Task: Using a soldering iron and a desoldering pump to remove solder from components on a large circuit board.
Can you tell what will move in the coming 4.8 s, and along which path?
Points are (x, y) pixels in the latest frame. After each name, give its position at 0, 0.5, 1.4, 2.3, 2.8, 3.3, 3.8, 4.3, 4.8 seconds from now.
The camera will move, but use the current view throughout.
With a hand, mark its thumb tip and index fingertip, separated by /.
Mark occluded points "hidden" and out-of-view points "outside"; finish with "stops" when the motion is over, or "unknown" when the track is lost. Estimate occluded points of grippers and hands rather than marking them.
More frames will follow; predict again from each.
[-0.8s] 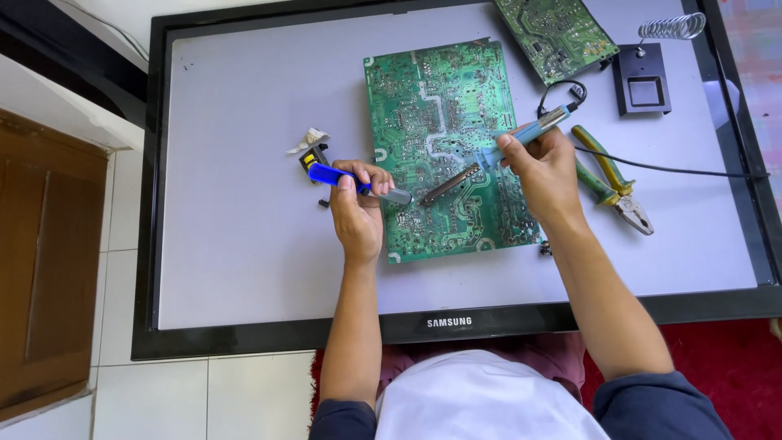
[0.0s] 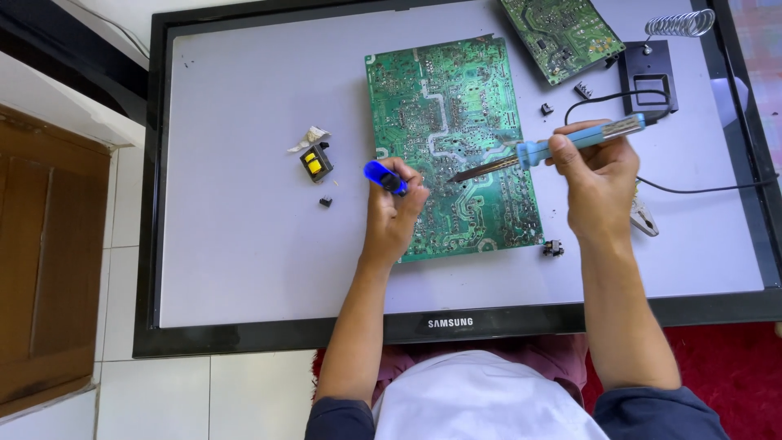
light blue soldering iron: (546, 149) (531, 162) (512, 166) (493, 145) (507, 159) (510, 169) (522, 196) (511, 198) (492, 175)
blue and grey desoldering pump: (390, 182) (371, 182) (368, 179) (363, 184) (360, 183) stops
left hand: (425, 186)/(410, 180) (394, 185)/(393, 178) (368, 175)/(387, 184) (363, 181)/(385, 191) (359, 180)/(382, 189) (356, 179)/(380, 189) (354, 179)/(379, 188) stops
right hand: (553, 134)/(558, 130) (541, 147)/(545, 145) (524, 153)/(530, 152) (479, 144)/(488, 133) (518, 162)/(518, 157) (524, 162)/(516, 164) (528, 173)/(527, 192) (514, 174)/(512, 190) (493, 157)/(486, 173)

